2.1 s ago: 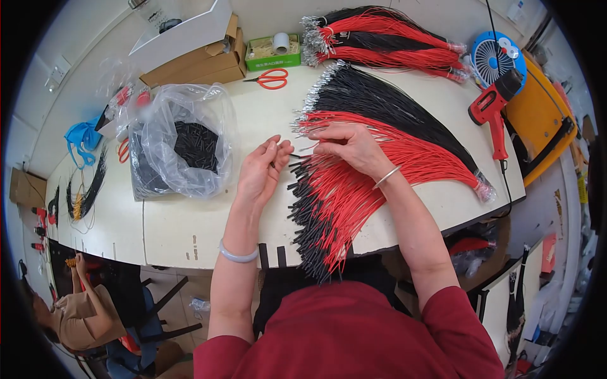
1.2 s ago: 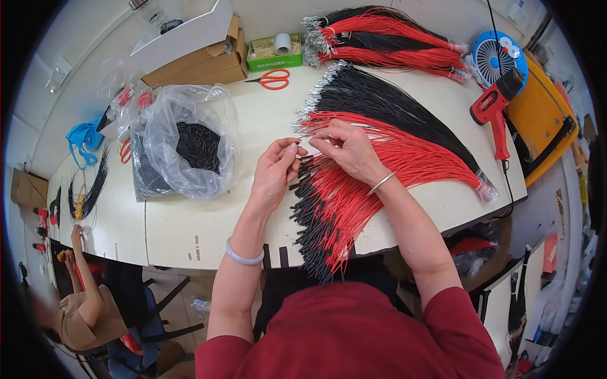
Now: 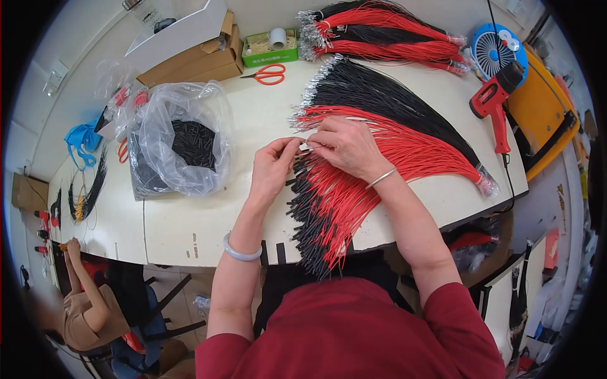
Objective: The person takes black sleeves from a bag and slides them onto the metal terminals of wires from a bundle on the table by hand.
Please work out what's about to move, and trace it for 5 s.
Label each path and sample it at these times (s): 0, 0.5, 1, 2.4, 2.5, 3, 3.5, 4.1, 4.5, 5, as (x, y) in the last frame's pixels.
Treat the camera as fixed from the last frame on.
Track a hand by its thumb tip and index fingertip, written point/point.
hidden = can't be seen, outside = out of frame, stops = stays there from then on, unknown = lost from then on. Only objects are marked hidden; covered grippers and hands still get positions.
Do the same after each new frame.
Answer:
left hand: (296, 143)/(303, 144) (287, 140)/(300, 139) (272, 139)/(274, 131) (293, 141)/(298, 140) (293, 141)/(298, 141) (298, 144)/(300, 146) (292, 140)/(296, 142) (296, 141)/(299, 143) (288, 136)/(298, 137) (259, 154)/(260, 148)
right hand: (316, 143)/(318, 141) (314, 145)/(317, 145) (313, 142)/(307, 134) (314, 145)/(312, 142) (314, 145)/(312, 142) (314, 147)/(315, 145) (314, 141)/(315, 139) (313, 144)/(313, 142) (314, 143)/(311, 139) (335, 136)/(335, 135)

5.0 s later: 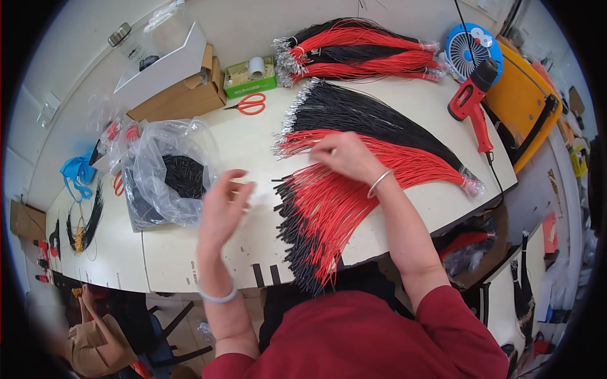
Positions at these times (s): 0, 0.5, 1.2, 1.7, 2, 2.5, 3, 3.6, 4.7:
handful of black sleeves: hidden hidden (180, 179) (244, 186) (260, 188) (267, 194) (261, 187) (266, 190) (253, 190)
small bunch of red wires: hidden (319, 146) (292, 160) (290, 165) (296, 163) (296, 164) (301, 172) (296, 170) (290, 168)
left hand: (244, 184)/(246, 178) (195, 175)/(190, 171) (170, 167)/(172, 156) (234, 165)/(240, 154) (259, 171)/(266, 162) (267, 171)/(274, 171) (275, 174)/(280, 177) (266, 169)/(276, 170) (252, 167)/(259, 163)
right hand: (315, 160)/(315, 159) (330, 141)/(333, 140) (293, 165)/(287, 158) (286, 171)/(284, 165) (285, 170)/(285, 165) (286, 169)/(288, 168) (292, 176)/(297, 173) (292, 174)/(287, 168) (286, 175)/(281, 168)

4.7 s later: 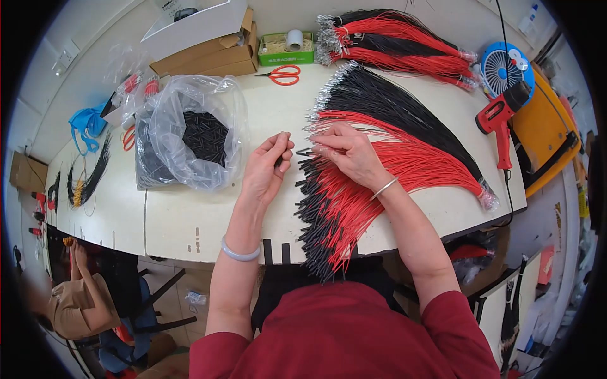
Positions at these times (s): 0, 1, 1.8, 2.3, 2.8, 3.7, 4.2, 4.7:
handful of black sleeves: (279, 161) (288, 163) (287, 168) (288, 168) (280, 164) (292, 162) (288, 164) (278, 164)
left hand: (282, 136)/(289, 134) (299, 144)/(303, 151) (296, 142)/(306, 144) (295, 144)/(306, 142) (285, 138)/(292, 135) (301, 140)/(306, 140) (296, 139)/(306, 143) (281, 143)/(289, 139)

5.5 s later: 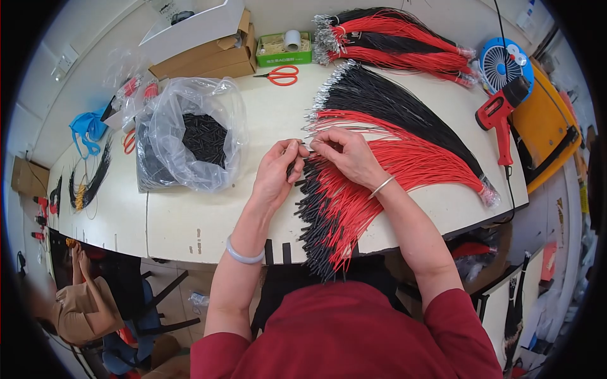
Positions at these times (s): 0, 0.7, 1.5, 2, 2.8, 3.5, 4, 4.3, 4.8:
handful of black sleeves: (290, 168) (288, 157) (291, 168) (287, 166) (291, 165) (292, 168) (275, 162) (274, 161) (280, 162)
small bunch of red wires: hidden hidden hidden hidden hidden hidden (353, 120) (355, 115) (354, 93)
left hand: (293, 142)/(302, 139) (304, 147)/(308, 148) (296, 143)/(307, 141) (288, 143)/(297, 141) (297, 143)/(304, 141) (299, 146)/(310, 145) (278, 145)/(285, 138) (275, 143)/(282, 137) (282, 142)/(288, 138)
right hand: (317, 147)/(317, 147) (319, 148)/(322, 150) (323, 150)/(319, 145) (318, 149)/(313, 144) (316, 151)/(315, 145) (321, 154)/(319, 150) (377, 119)/(380, 120) (374, 118)/(377, 114) (371, 107)/(371, 94)

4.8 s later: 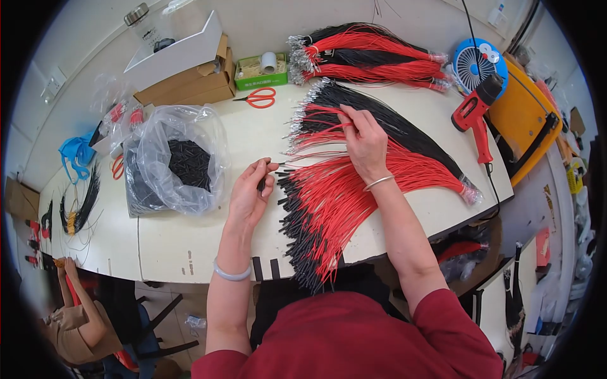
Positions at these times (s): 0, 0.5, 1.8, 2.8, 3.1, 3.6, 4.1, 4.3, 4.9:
handful of black sleeves: (262, 182) (268, 187) (267, 180) (257, 182) (251, 180) (273, 189) (268, 178) (269, 179) (272, 186)
small bunch of red wires: (327, 112) (306, 175) (310, 175) (312, 164) (315, 165) (311, 161) (310, 169) (310, 172) (311, 166)
left hand: (262, 164)/(268, 159) (274, 165)/(279, 160) (278, 164)/(285, 167) (261, 162)/(268, 157) (255, 163)/(260, 156) (277, 166)/(284, 163) (283, 168)/(287, 170) (284, 167)/(288, 169) (275, 165)/(282, 159)
right hand: (344, 124)/(343, 111) (299, 167)/(296, 163) (298, 167)/(298, 165) (297, 165)/(294, 157) (304, 176)/(300, 166) (300, 171)/(296, 166) stops

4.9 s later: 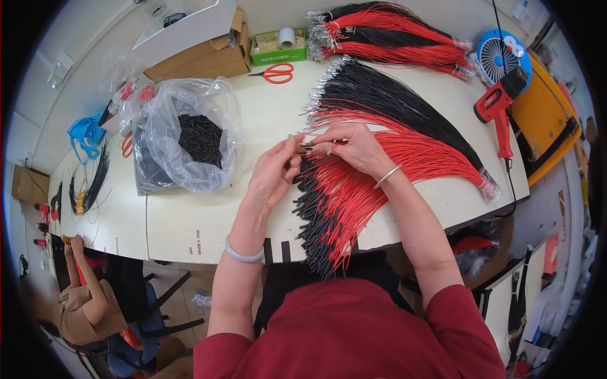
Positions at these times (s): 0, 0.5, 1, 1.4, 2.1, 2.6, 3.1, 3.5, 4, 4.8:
handful of black sleeves: (287, 165) (276, 162) (287, 168) (292, 169) (287, 158) (287, 158) (284, 160) hidden hidden hidden
left hand: (291, 142)/(299, 137) (279, 142)/(283, 135) (297, 148)/(302, 140) (301, 148)/(305, 144) (302, 145)/(306, 151) (301, 146)/(306, 151) (288, 139)/(295, 135) (278, 140)/(285, 134) (289, 148)/(301, 140) (297, 142)/(303, 142)

